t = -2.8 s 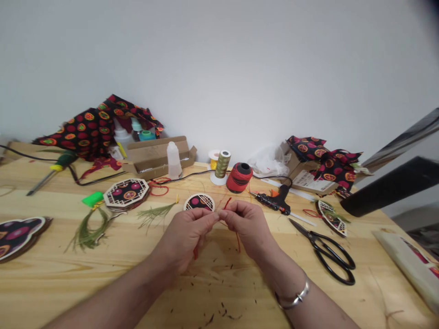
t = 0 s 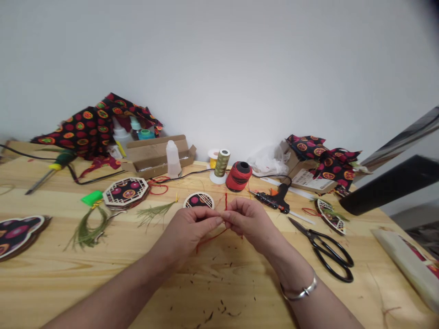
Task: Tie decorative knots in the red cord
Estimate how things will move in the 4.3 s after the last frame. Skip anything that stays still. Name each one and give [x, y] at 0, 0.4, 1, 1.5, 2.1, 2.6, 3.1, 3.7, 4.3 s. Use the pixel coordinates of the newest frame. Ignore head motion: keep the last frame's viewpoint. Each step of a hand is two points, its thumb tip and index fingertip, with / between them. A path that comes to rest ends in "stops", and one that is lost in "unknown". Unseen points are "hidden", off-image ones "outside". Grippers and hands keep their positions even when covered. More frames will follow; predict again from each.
red cord: [224, 218] [223, 218] [215, 211] [213, 212] [217, 211] [222, 213] stops
left hand: [224, 218]/[227, 221] [224, 219]/[224, 222] [216, 208]/[216, 209] [215, 206]/[215, 211] [216, 205]/[215, 208] [223, 214]/[229, 215] [223, 212]/[227, 218] [221, 210]/[222, 214] [221, 209]/[221, 216]
right hand: [219, 211]/[226, 219] [218, 213]/[226, 220] [223, 210]/[227, 223] [215, 231]/[213, 234] [227, 208]/[220, 215] [219, 206]/[218, 214] [224, 205]/[224, 213] [219, 209]/[220, 213] [226, 205]/[229, 212]

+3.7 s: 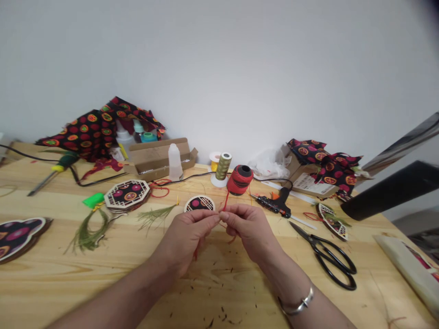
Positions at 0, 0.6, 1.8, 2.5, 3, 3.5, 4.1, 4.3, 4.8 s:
right hand: [221, 213]/[222, 217] [228, 209]/[230, 217] [224, 210]/[228, 218] [222, 213]/[226, 219] [220, 214]/[225, 221] [225, 208]/[221, 220] [216, 239]/[216, 247] [214, 251]/[208, 256] [225, 221]/[224, 229]

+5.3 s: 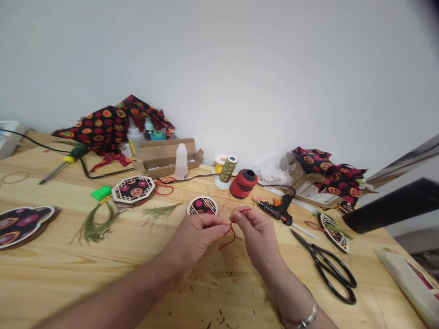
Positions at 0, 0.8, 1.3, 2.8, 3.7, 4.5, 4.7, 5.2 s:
left hand: [232, 225]/[233, 230] [227, 219]/[227, 225] [229, 219]/[226, 230] [231, 239]/[231, 256] [229, 226]/[233, 222] [228, 224]/[230, 231] [227, 222]/[227, 229] [223, 215]/[224, 219]
right hand: [234, 213]/[233, 222] [225, 218]/[225, 222] [228, 216]/[231, 226] [234, 211]/[234, 223] [228, 217]/[231, 225] [226, 218]/[227, 226] [228, 215]/[226, 223] [233, 218]/[235, 231]

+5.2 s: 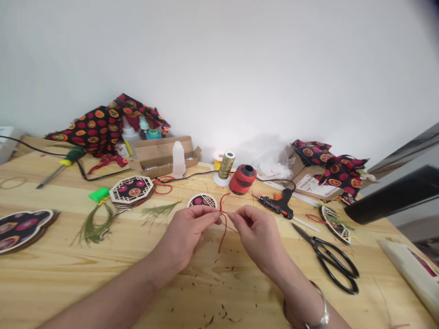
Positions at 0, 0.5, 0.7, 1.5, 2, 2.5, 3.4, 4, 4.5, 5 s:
red cord: [223, 216] [219, 215] [219, 213] [228, 221] [229, 220] [228, 219] [229, 217] stops
left hand: [222, 212]/[223, 216] [220, 211]/[218, 214] [221, 210]/[218, 214] [228, 217]/[228, 225] [228, 217]/[230, 225] [226, 217]/[228, 224] [227, 215]/[228, 219] [230, 225]/[231, 231] [231, 228]/[232, 231] [231, 223]/[237, 218]
right hand: [231, 214]/[234, 227] [220, 243]/[216, 247] [216, 244]/[211, 247] [227, 211]/[231, 221] [230, 211]/[235, 222] [230, 210]/[230, 221] [231, 213]/[231, 220] [239, 207]/[236, 218] [235, 209]/[239, 221] [228, 214]/[233, 225]

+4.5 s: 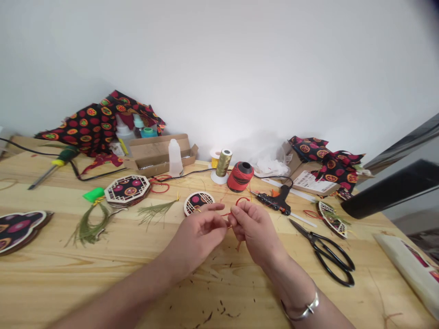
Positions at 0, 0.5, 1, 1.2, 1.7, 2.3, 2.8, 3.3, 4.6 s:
red cord: [231, 215] [229, 216] [227, 219] [227, 219] [223, 216] [220, 213] [215, 215] [217, 218] [225, 216]
left hand: [228, 225]/[229, 228] [228, 220]/[234, 215] [224, 219]/[225, 225] [223, 219]/[226, 225] [223, 216]/[222, 220] [220, 211]/[217, 213] [218, 211]/[214, 215] [221, 212]/[219, 216] [224, 215]/[225, 220]
right hand: [231, 206]/[236, 218] [225, 212]/[230, 222] [224, 213]/[227, 221] [223, 213]/[224, 221] [225, 209]/[221, 219] [223, 221]/[220, 225] [216, 245]/[212, 251] [223, 213]/[224, 209] [225, 208]/[226, 218]

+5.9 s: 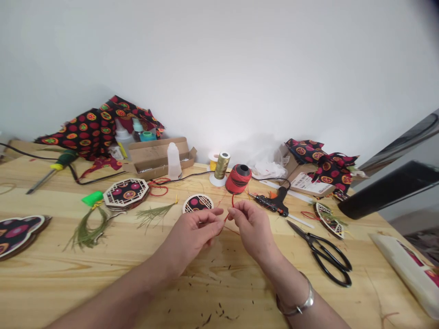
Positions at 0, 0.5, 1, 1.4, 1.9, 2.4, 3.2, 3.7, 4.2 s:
red cord: [228, 216] [228, 217] [227, 217] [228, 219] [227, 220] [228, 223] [222, 219] [218, 215] [214, 214]
left hand: [226, 221]/[223, 234] [226, 227]/[225, 233] [227, 224]/[224, 236] [218, 219]/[221, 208] [224, 221]/[230, 223] [227, 224]/[226, 230] [221, 217]/[221, 221] [217, 211]/[218, 216] [215, 211]/[214, 216]
right hand: [232, 209]/[230, 217] [229, 206]/[230, 216] [229, 205]/[233, 216] [224, 212]/[229, 221] [222, 213]/[227, 222] [224, 219]/[230, 224] [226, 210]/[227, 227] [227, 214]/[229, 224] [218, 237]/[214, 242]

